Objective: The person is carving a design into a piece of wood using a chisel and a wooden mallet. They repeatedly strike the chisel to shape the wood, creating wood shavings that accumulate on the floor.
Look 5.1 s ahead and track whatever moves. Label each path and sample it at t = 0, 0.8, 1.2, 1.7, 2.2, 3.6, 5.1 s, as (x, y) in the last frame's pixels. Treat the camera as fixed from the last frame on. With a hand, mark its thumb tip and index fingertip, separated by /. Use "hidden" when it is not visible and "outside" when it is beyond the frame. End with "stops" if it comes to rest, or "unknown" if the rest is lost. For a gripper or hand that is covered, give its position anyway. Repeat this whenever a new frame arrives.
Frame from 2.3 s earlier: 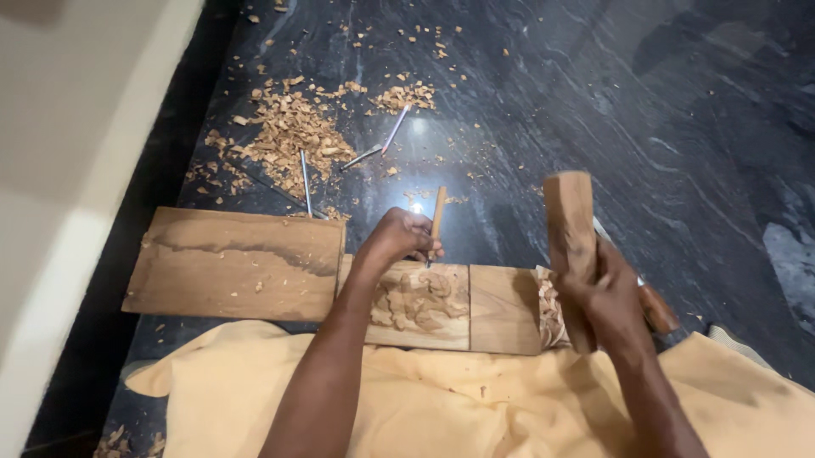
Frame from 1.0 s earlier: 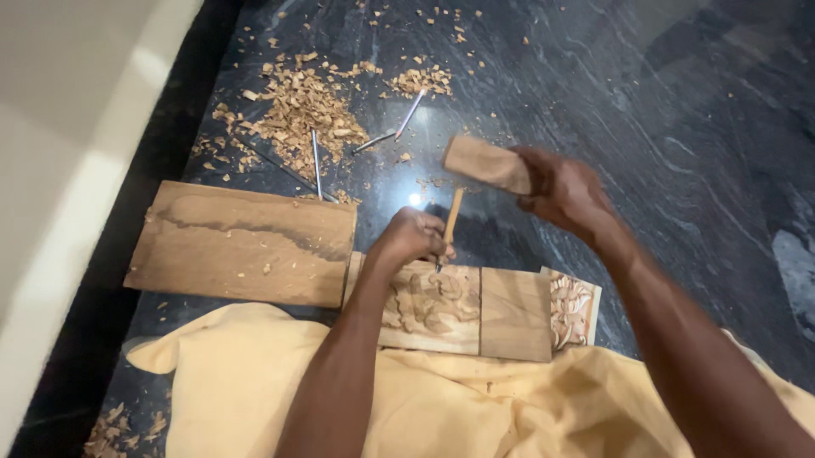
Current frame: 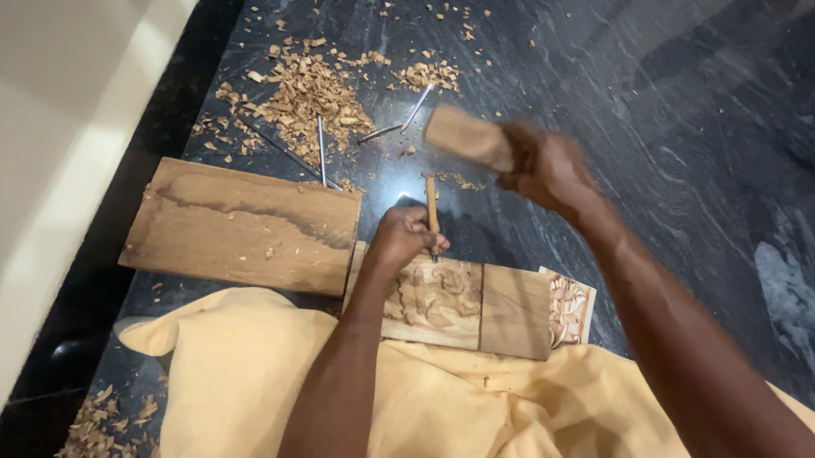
wooden block mallet: (488, 145) (492, 140) (488, 128) (495, 137) (504, 148) (507, 167) (516, 170)
small chisel with thin light handle: (433, 218) (436, 223) (436, 221) (440, 223) (440, 228) (448, 230) (447, 231)
left hand: (435, 235)/(434, 216) (439, 239)/(444, 224) (438, 237)/(444, 229) (445, 237)/(447, 220) (450, 245)/(452, 237) (457, 247)/(465, 234) (452, 246)/(458, 238)
right hand: (495, 160)/(494, 117) (513, 179)/(503, 122) (503, 173)/(501, 113) (509, 179)/(503, 134) (499, 168)/(497, 139) (511, 198)/(516, 162) (510, 193)/(520, 159)

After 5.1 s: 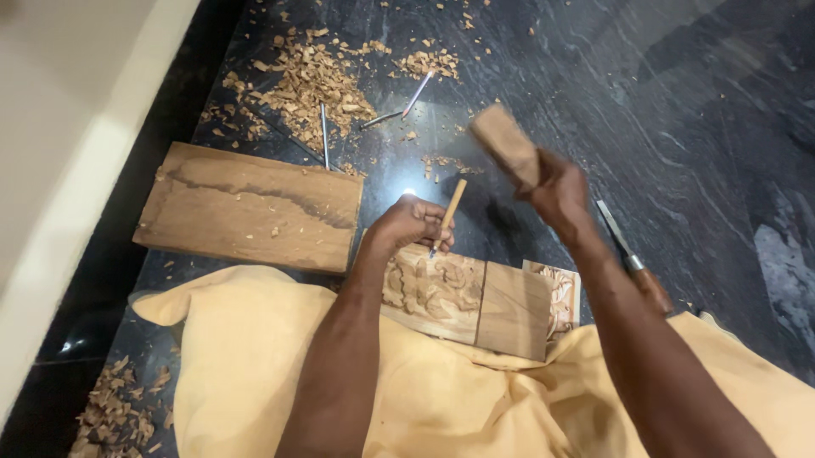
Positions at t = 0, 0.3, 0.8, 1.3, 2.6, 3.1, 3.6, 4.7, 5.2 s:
wooden block mallet: (516, 156) (527, 157) (498, 158) (510, 161) (526, 146) (486, 169) (527, 145) (536, 150) (507, 177)
small chisel with thin light handle: (448, 218) (439, 205) (447, 212) (441, 208) (437, 205) (440, 212) (444, 206) (452, 213) (457, 220)
left hand: (453, 232)/(459, 224) (449, 215)/(453, 206) (454, 225)/(459, 215) (450, 221)/(455, 210) (446, 219)/(452, 202) (448, 226)/(455, 212) (450, 222)/(458, 206) (454, 227)/(462, 216) (461, 233)/(473, 220)
right hand: (510, 179)/(521, 146) (518, 194)/(536, 152) (501, 193)/(511, 146) (514, 166)/(518, 141) (516, 182)/(539, 134) (497, 185)/(504, 137) (525, 183)/(551, 133) (539, 194)/(562, 143) (522, 205)/(524, 155)

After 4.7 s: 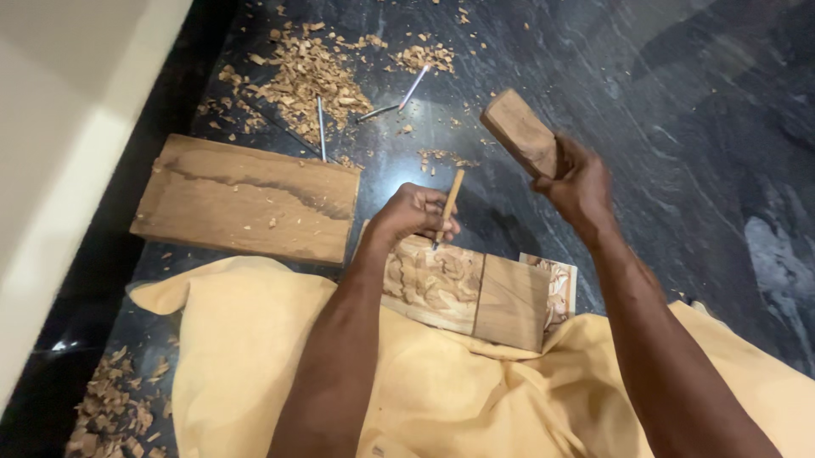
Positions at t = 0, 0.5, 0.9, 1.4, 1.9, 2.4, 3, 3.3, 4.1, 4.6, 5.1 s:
wooden block mallet: (531, 144) (503, 171) (508, 174) (504, 164) (525, 146) (505, 165) (507, 184) (558, 234) (539, 212) stops
small chisel with thin light handle: (448, 207) (453, 214) (452, 216) (450, 209) (445, 202) (448, 212) (447, 215) (341, 112) (329, 154) (371, 171) (335, 180)
carved wooden panel: (453, 291) (453, 291) (453, 291) (453, 291) (453, 291) (453, 291) (453, 291) (453, 291) (446, 286) (443, 275) (441, 273)
left hand: (451, 221)/(458, 210) (457, 227)/(469, 214) (456, 231)/(467, 217) (451, 224)/(463, 208) (447, 218)/(459, 201) (450, 229)/(463, 214) (448, 228)/(463, 213) (357, 132)/(361, 110) (340, 163)/(342, 148) (381, 175)/(377, 150) (346, 164)/(342, 146)
right hand: (534, 187)/(557, 137) (518, 199)/(519, 149) (516, 198)/(526, 152) (509, 188)/(518, 144) (524, 188)/(548, 138) (517, 206)/(522, 159) (515, 217)/(526, 169) (555, 258)/(572, 219) (483, 278)/(514, 258) (480, 262)/(515, 246) (596, 265)/(607, 252)

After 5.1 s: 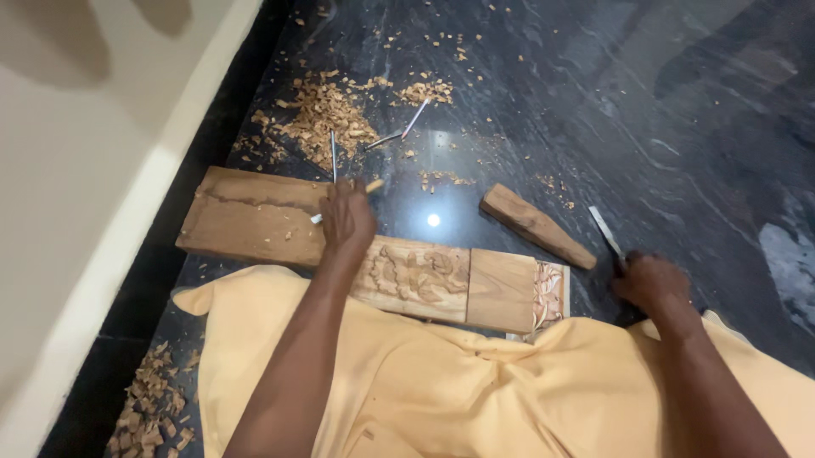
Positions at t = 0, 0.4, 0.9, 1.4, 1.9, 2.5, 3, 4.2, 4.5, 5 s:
wooden block mallet: (536, 225) (536, 225) (536, 225) (536, 218) (645, 229) (651, 261) (658, 256) (680, 246) (674, 247) (670, 246)
small chisel with thin light handle: (348, 201) (310, 213) stops
large chisel with thick brown handle: (621, 260) (631, 241) (506, 254) (522, 256) (511, 251) (502, 247) (502, 246) (504, 242) stops
left hand: (360, 188)/(358, 173) (321, 201)/(297, 190) (534, 254)/(550, 191) (569, 266)/(569, 210) (560, 257)/(558, 237) (557, 249)/(544, 228) (553, 244)/(546, 225) (557, 239)/(553, 222) (551, 237)/(543, 218) (551, 232)/(543, 215)
right hand: (609, 279)/(622, 266) (621, 243)/(632, 243) (539, 278)/(544, 234) (562, 252)/(572, 247) (620, 269)/(642, 254) (619, 298)/(627, 296) (618, 291)/(638, 284) (628, 286)/(663, 282) (623, 287)/(659, 283) (623, 292)/(660, 287)

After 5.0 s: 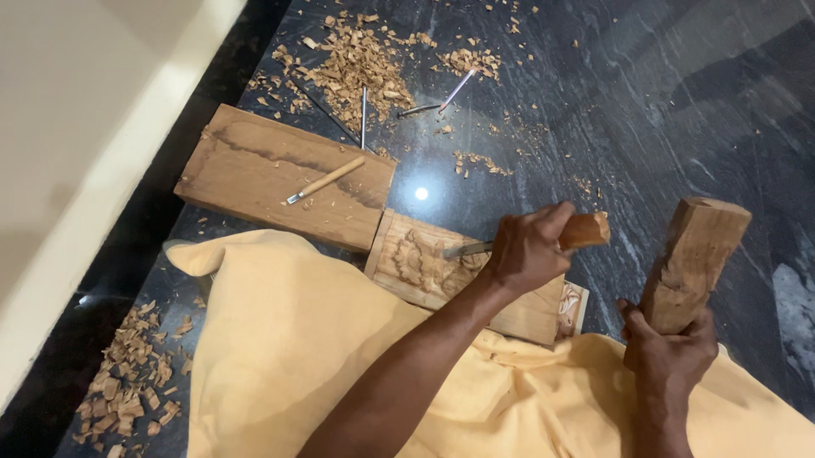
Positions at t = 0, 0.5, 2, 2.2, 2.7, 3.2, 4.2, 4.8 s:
wooden block mallet: (689, 272) (697, 242) (636, 259) (642, 257) (640, 255) (672, 247) (696, 258) (699, 259)
left hand: (572, 238)/(570, 220) (567, 239)/(563, 218) (564, 247)/(569, 229) (561, 248)/(567, 229) (560, 245)/(573, 215) (554, 234)/(558, 212) (570, 241)/(571, 219) (570, 240)/(572, 213)
right hand: (629, 308)/(667, 310) (635, 280)/(678, 278) (600, 300)/(633, 285) (603, 295)/(632, 274) (605, 288)/(634, 284) (613, 280)/(651, 266) (628, 287)/(669, 274) (627, 288)/(668, 276)

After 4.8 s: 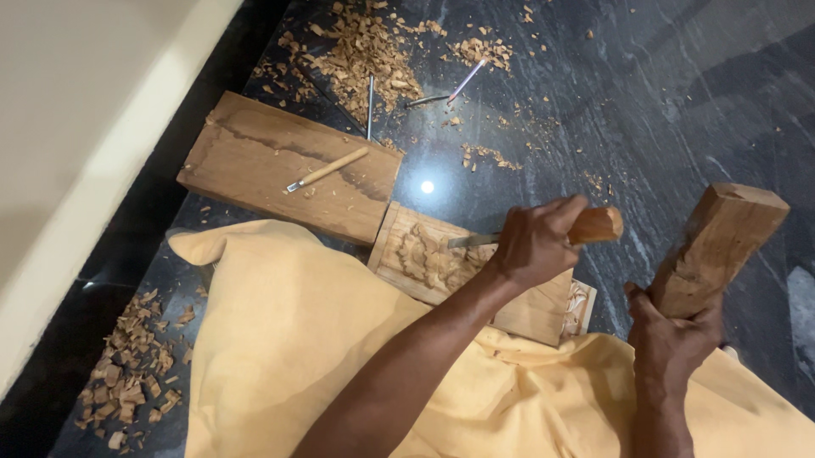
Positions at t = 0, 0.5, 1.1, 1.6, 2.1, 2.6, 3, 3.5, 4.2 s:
wooden block mallet: (711, 260) (718, 256) (681, 240) (710, 248) (726, 256) (724, 256) (724, 256) (730, 249) (693, 241)
large chisel with thick brown handle: (537, 233) (532, 216) (535, 232) (545, 230) (536, 228) stops
left hand: (578, 238)/(581, 209) (574, 215)/(571, 185) (569, 233)/(575, 210) (581, 231)/(586, 206) (574, 230)/(578, 202) (579, 229)/(578, 205) (575, 229)/(577, 203) (576, 233)/(578, 207) (570, 233)/(575, 211)
right hand: (635, 287)/(677, 276) (637, 286)/(681, 277) (618, 277)/(654, 257) (635, 279)/(675, 269) (649, 285)/(688, 279) (647, 285)/(685, 278) (646, 286)/(685, 279) (650, 280)/(697, 268) (626, 278)/(663, 267)

